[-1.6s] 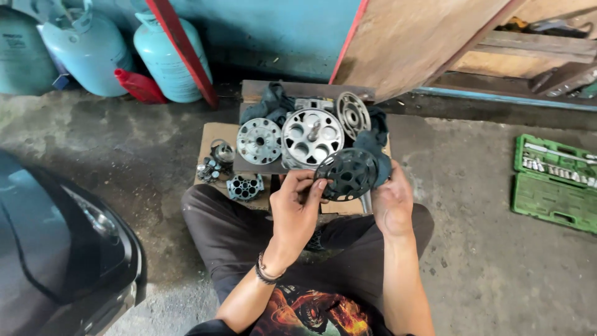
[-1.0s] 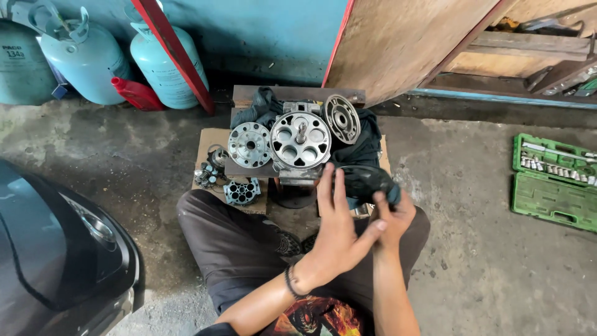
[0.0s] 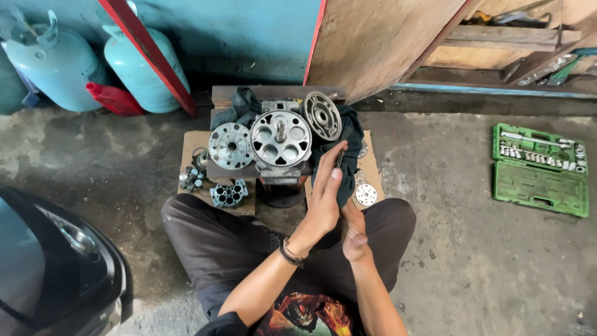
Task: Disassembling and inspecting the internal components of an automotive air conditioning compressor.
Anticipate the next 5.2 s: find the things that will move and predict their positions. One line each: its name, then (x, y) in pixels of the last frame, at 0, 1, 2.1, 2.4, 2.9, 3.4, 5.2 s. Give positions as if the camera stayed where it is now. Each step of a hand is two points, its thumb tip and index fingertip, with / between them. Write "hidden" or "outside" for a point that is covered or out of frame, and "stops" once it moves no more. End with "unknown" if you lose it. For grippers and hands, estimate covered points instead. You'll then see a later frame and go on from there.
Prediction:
black perforated round gasket: (349, 177) (338, 171) (341, 167) (359, 174) (350, 177) (324, 155) hidden
dark green cloth rag: (346, 154) (339, 148) (331, 153) (327, 144) stops
left hand: (336, 171)/(345, 142) (347, 186)/(345, 145) (359, 177)/(348, 138) (377, 183)/(367, 144) (360, 185)/(355, 153) (349, 181)/(350, 162) unknown
right hand: (372, 244)/(326, 192) (356, 208)/(334, 183) (377, 212)/(329, 176) (363, 198)/(355, 187) (362, 178)/(359, 177) (374, 159)/(369, 160) (320, 144)/(326, 136)

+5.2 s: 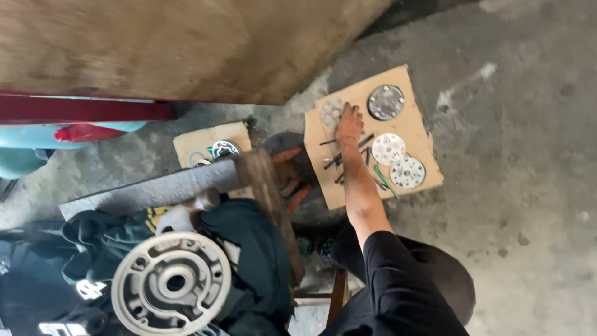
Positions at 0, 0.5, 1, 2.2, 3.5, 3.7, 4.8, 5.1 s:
thin grey metal reed valve plate: (333, 114) (333, 114) (333, 114) hidden hidden (286, 147) outside outside
right hand: (342, 125)/(348, 109) (323, 128)/(337, 116) (316, 131)/(327, 117) (343, 126)/(350, 123) (341, 129)/(344, 130) (283, 202)/(287, 193) outside outside

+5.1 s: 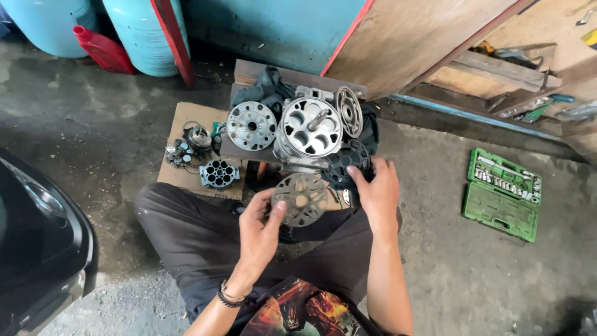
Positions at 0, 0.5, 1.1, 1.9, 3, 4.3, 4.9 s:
black perforated round gasket: (347, 163) (416, 197) (372, 191) (387, 172) stops
thin grey metal reed valve plate: (300, 199) (292, 195) (307, 207) (359, 188) (387, 250) (470, 225) (471, 233)
dark green cloth rag: (368, 131) (368, 131) (368, 131) (368, 131) (533, 218) (548, 223) (541, 223)
left hand: (283, 205)/(284, 192) (271, 203)/(272, 198) (289, 218)/(289, 217) (345, 199)/(344, 197) (364, 236)/(373, 237) (442, 227)/(476, 221) (442, 222)/(480, 218)
right hand: (350, 169)/(369, 164) (423, 212)/(438, 210) (377, 200)/(384, 198) (394, 203)/(401, 187) (541, 260)/(577, 257) (484, 276)/(468, 259) (482, 284)/(465, 260)

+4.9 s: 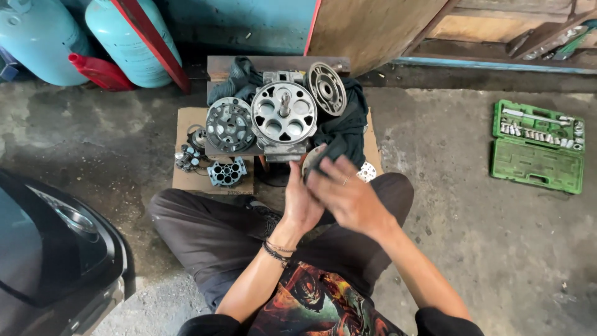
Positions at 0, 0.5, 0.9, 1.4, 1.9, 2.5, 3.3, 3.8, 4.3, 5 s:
thin grey metal reed valve plate: (313, 161) (315, 173) (317, 166) (315, 164) (314, 173) (307, 169) (303, 170) (308, 171) (305, 173) (310, 178)
dark green cloth rag: (344, 133) (338, 137) (332, 133) stops
left hand: (289, 158)/(318, 149) (294, 161)/(328, 158) (299, 152)/(326, 151) (291, 151)/(318, 147) (288, 151)/(315, 150) (284, 159)/(302, 155) (267, 162)/(287, 163) (277, 166)/(296, 160) (273, 159)/(286, 161) (281, 173)/(302, 163)
right hand: (324, 195)/(310, 182) (321, 181)/(307, 179) (318, 180)/(308, 183) (316, 174)/(310, 173) (322, 165)/(316, 166) (315, 166)/(310, 163) (319, 184)/(313, 185) (317, 181)/(309, 183) (324, 173)/(317, 172) (321, 161)/(318, 160)

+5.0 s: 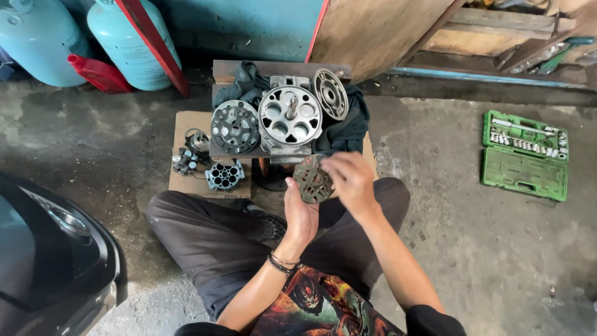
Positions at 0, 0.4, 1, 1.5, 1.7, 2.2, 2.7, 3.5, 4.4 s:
thin grey metal reed valve plate: (313, 179) (313, 178) (317, 182) (316, 192) (307, 189) (306, 184) (307, 181) (311, 175) (309, 184)
left hand: (285, 174)/(305, 164) (289, 171)/(308, 160) (293, 171)/(305, 163) (307, 171)/(314, 163) (293, 165)/(309, 158) (279, 171)/(310, 159) (289, 169)/(314, 155) (292, 160)/(320, 159) (282, 170)/(309, 153)
right hand: (325, 162)/(322, 161) (327, 163)/(323, 164) (340, 159)/(340, 154) (321, 185)/(321, 179) (313, 194)/(310, 189) (309, 185)/(307, 183) (311, 178)/(309, 176) (307, 185)/(306, 185) (328, 182)/(327, 181)

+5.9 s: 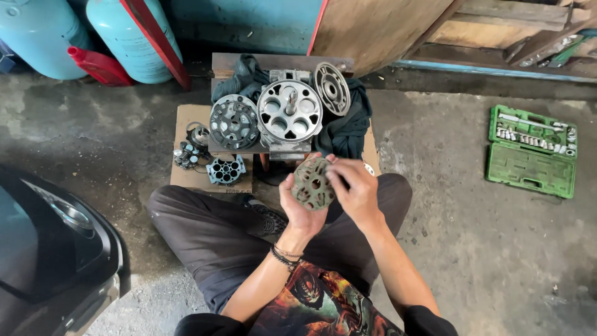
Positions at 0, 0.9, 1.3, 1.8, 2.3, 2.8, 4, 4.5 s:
left hand: (289, 174)/(316, 153) (296, 172)/(321, 158) (302, 174)/(323, 165) (296, 163)/(327, 151) (302, 158)/(332, 150) (300, 160)/(330, 150) (293, 165)/(317, 146) (297, 167)/(327, 152)
right hand: (330, 169)/(329, 167) (323, 169)/(322, 168) (321, 169)/(321, 171) (311, 197)/(310, 200) (307, 191)/(305, 192) (305, 187)/(307, 184) (331, 173)/(330, 170) (323, 172)/(323, 170)

